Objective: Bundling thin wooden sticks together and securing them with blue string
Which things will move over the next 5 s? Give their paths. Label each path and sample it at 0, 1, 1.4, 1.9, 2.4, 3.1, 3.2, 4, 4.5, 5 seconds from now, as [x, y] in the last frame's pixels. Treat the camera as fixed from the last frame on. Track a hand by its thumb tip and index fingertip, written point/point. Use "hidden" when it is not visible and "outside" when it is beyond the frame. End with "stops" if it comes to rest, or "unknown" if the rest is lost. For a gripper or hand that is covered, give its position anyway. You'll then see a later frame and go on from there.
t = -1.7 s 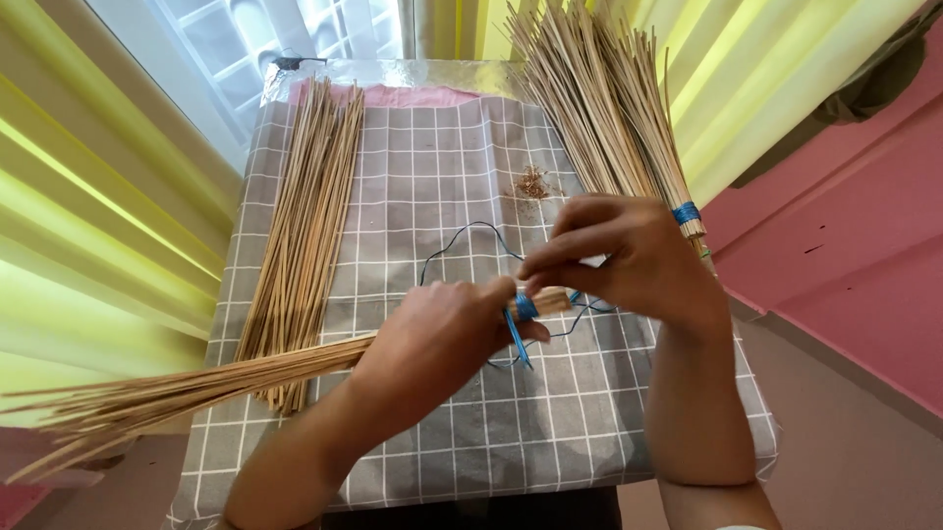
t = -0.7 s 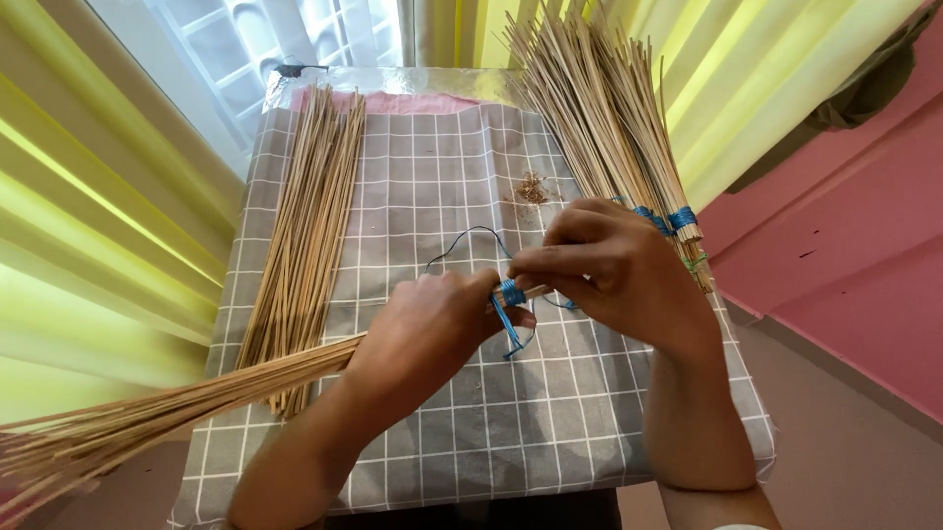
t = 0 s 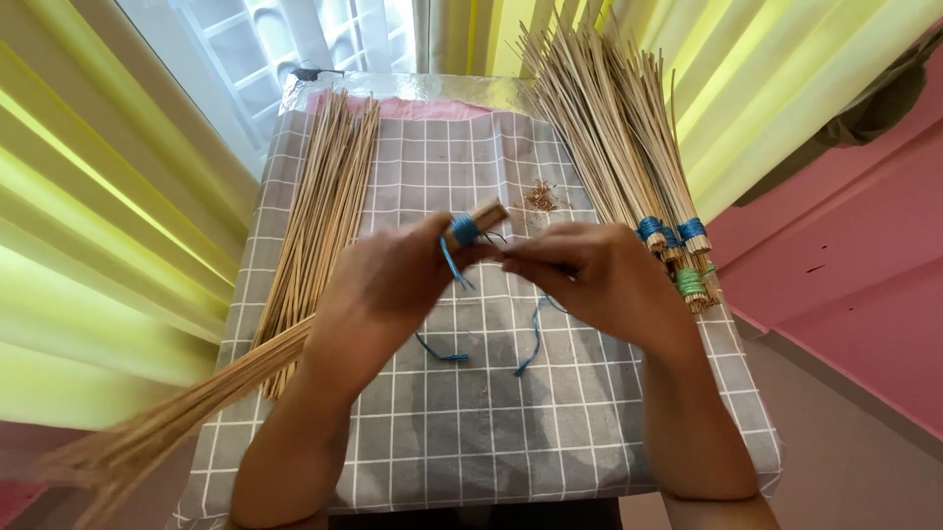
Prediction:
bundle of thin wooden sticks: [287, 347] [306, 351] [293, 354] [309, 361] [267, 341] [321, 367] [320, 365] [319, 372] [312, 366] [298, 357]
blue binding string: [463, 231] [499, 270] [489, 261] [524, 312] [446, 223] [538, 310] [524, 294] [534, 304] [517, 294] [488, 246]
left hand: [491, 255]/[444, 255] [517, 293]/[490, 275] [509, 275]/[464, 294] [538, 336]/[501, 327] [475, 242]/[429, 246] [551, 332]/[512, 316] [545, 322]/[503, 308] [542, 328]/[511, 315] [538, 315]/[510, 304] [505, 261]/[465, 278]
right hand: [512, 273]/[502, 252] [520, 265]/[502, 253] [525, 274]/[517, 268] [532, 284]/[525, 274] [500, 265]/[492, 250] [542, 274]/[537, 257] [545, 266]/[539, 259] [547, 273]/[539, 261] [544, 275]/[530, 267] [542, 296]/[544, 286]

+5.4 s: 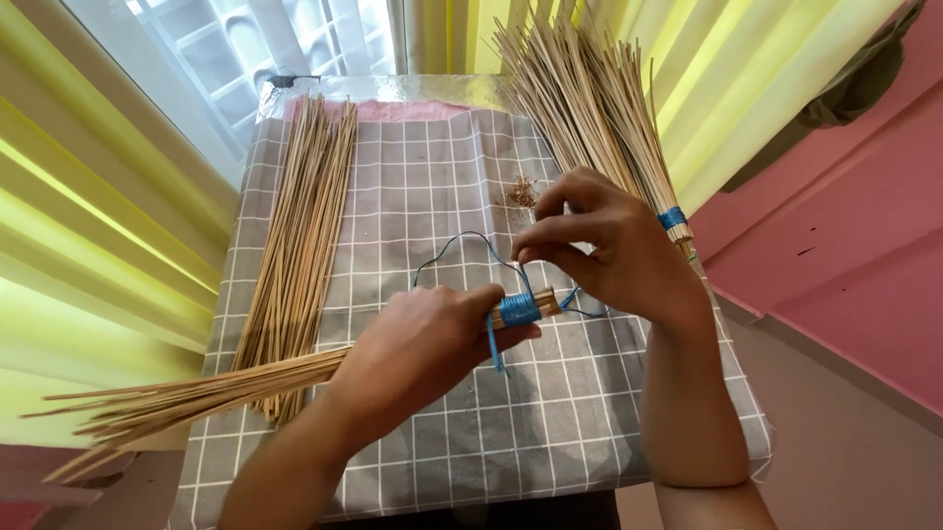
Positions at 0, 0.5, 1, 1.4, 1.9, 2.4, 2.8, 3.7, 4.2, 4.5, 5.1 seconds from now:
bundle of thin wooden sticks: [302, 371] [274, 368] [268, 380] [276, 390] [280, 392] [243, 422] [268, 406] [319, 380] [314, 378] [313, 363] [301, 374]
blue binding string: [519, 309] [459, 244] [465, 260] [476, 271] [475, 278] [476, 279] [484, 274] [487, 267] [493, 265] [508, 236] [478, 257]
left hand: [528, 331]/[494, 319] [488, 264]/[443, 279] [484, 286]/[463, 281] [488, 299]/[464, 306] [506, 299]/[480, 276] [459, 304]/[457, 297] [458, 269]/[440, 277] [483, 253]/[477, 261] [488, 230]/[467, 252] [504, 215]/[478, 233] [472, 275]/[468, 255]
right hand: [520, 255]/[511, 244] [512, 262]/[515, 244] [520, 296]/[504, 282] [488, 287]/[475, 281] [492, 276]/[480, 267] [490, 271]/[477, 265] [490, 266]/[480, 253] [508, 273]/[493, 270] [506, 254]/[494, 247] [509, 221]/[498, 215] [479, 240]/[469, 232]

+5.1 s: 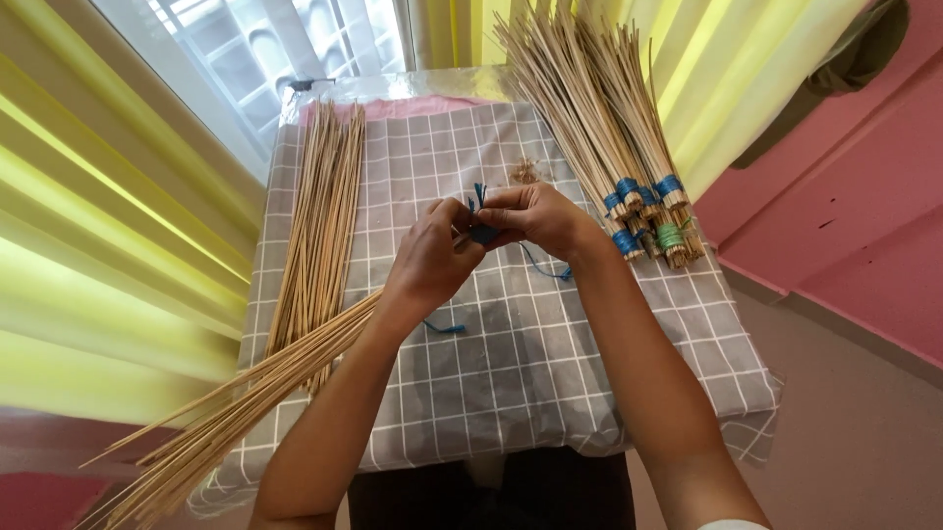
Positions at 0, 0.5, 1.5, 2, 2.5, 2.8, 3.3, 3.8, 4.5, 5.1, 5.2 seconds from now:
bundle of thin wooden sticks: [327, 340] [348, 360] [362, 375] stops
blue binding string: [480, 230] [492, 257] [486, 264] [487, 265] [492, 268] [493, 272] [494, 274] [491, 274] [472, 257] [492, 275] [499, 268]
left hand: [474, 245]/[471, 228] [483, 263]/[483, 253] [476, 260]/[475, 260] [480, 261]/[479, 258] [482, 262]/[479, 268] [483, 266]/[480, 265] [485, 266]/[478, 261] [485, 263]/[479, 263] [485, 263]/[481, 261] [491, 260]/[488, 256] [491, 260]/[488, 256]
right hand: [482, 215]/[472, 209] [489, 243]/[484, 241] [484, 251]/[482, 248] [490, 249]/[484, 243] [488, 250]/[484, 242] [488, 252]/[481, 246] [477, 256]/[475, 249] [475, 255]/[473, 249] [477, 256]/[472, 249] [496, 267]/[495, 244] [494, 286]/[490, 250]

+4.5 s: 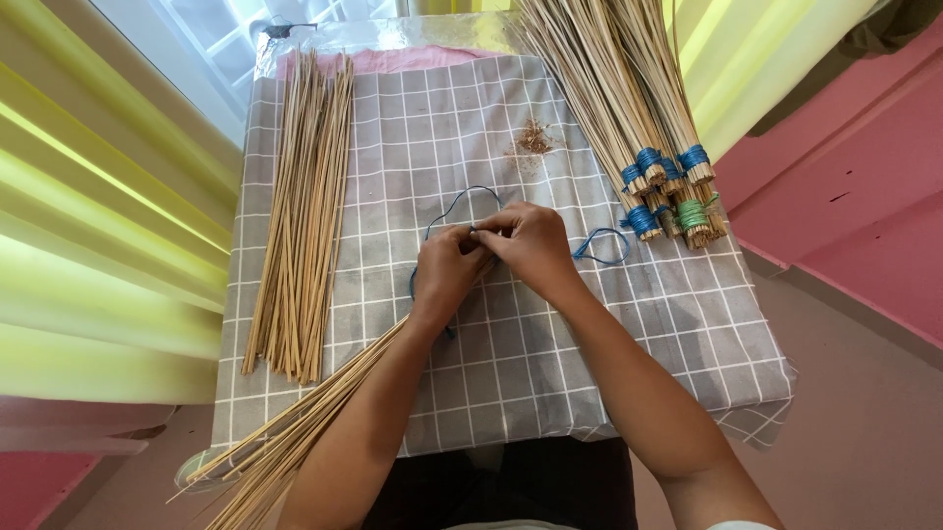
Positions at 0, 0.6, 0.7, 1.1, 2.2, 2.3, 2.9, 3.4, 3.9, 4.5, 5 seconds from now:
blue binding string: [474, 236] [496, 255] stops
left hand: [488, 241]/[483, 238] [495, 239]/[491, 234] [495, 239]/[492, 233] [494, 237]/[491, 235] [479, 222]/[482, 237] [479, 221]/[482, 239] [484, 225]/[484, 235] [487, 231]/[490, 232] stops
right hand: [480, 235]/[474, 227] [502, 248]/[501, 222] [500, 268]/[495, 229] [505, 245]/[506, 244] [502, 240]/[504, 242] [502, 241]/[504, 243] [499, 245]/[499, 249] [498, 225]/[490, 225] [500, 224]/[494, 221] [505, 229]/[503, 224] [501, 235]/[497, 230]

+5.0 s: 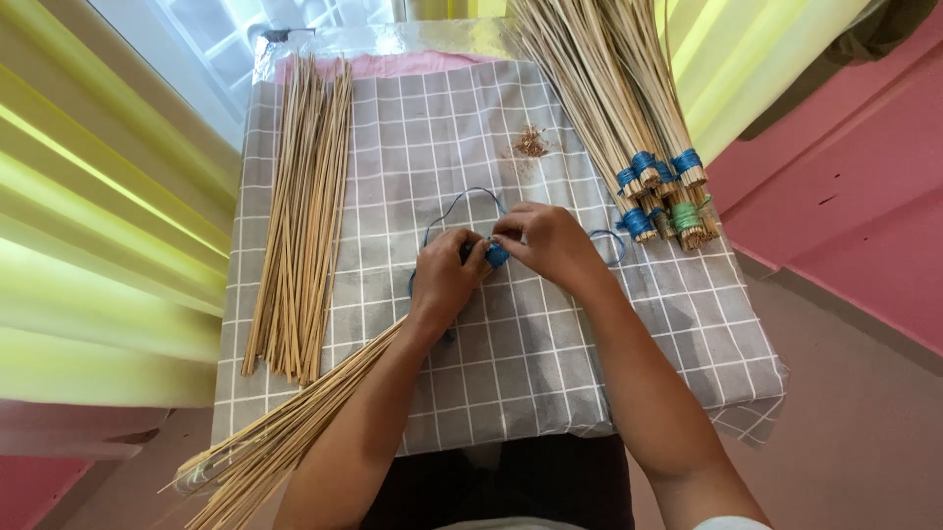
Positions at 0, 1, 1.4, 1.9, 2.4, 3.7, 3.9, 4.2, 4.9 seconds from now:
bundle of thin wooden sticks: [354, 368] [351, 371] [350, 371] [349, 373] [348, 375] [346, 379] [347, 375] [346, 374] [320, 352]
right hand: [499, 238]/[495, 233] [495, 244]/[495, 246] [495, 246]/[499, 243] [488, 267]/[494, 251] [489, 258]/[491, 246] [489, 251]/[486, 246] [486, 250]/[487, 252] [493, 255]/[504, 263] [506, 284]/[519, 297]

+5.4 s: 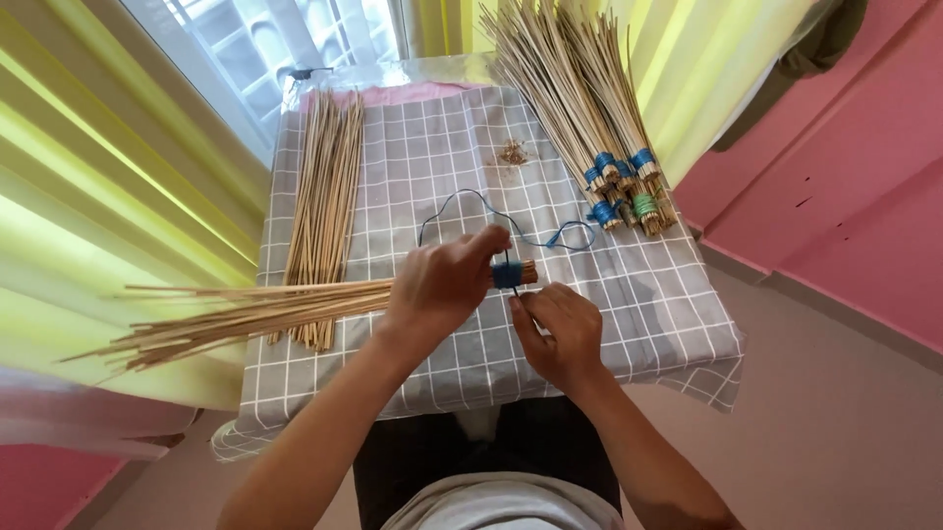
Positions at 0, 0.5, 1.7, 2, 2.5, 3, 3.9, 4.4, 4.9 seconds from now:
bundle of thin wooden sticks: [324, 302] [361, 294] [603, 88] [593, 86] stops
blue binding string: [507, 274] [536, 314] [610, 175] [623, 152] stops
left hand: [491, 264]/[498, 247] [529, 296]/[537, 291] [279, 172]/[285, 166] [277, 174]/[281, 169] [273, 184]/[286, 165] [283, 180]/[288, 159] [282, 180]/[285, 161] [396, 283]/[392, 248] [352, 258]/[333, 256]
right hand: [510, 297]/[512, 313] [547, 329]/[545, 340] [601, 84]/[623, 90] [588, 93]/[612, 82] [670, 128]/[669, 155] [654, 154]/[647, 175] [664, 149]/[663, 178] [602, 192]/[599, 195] [429, 235]/[419, 243]

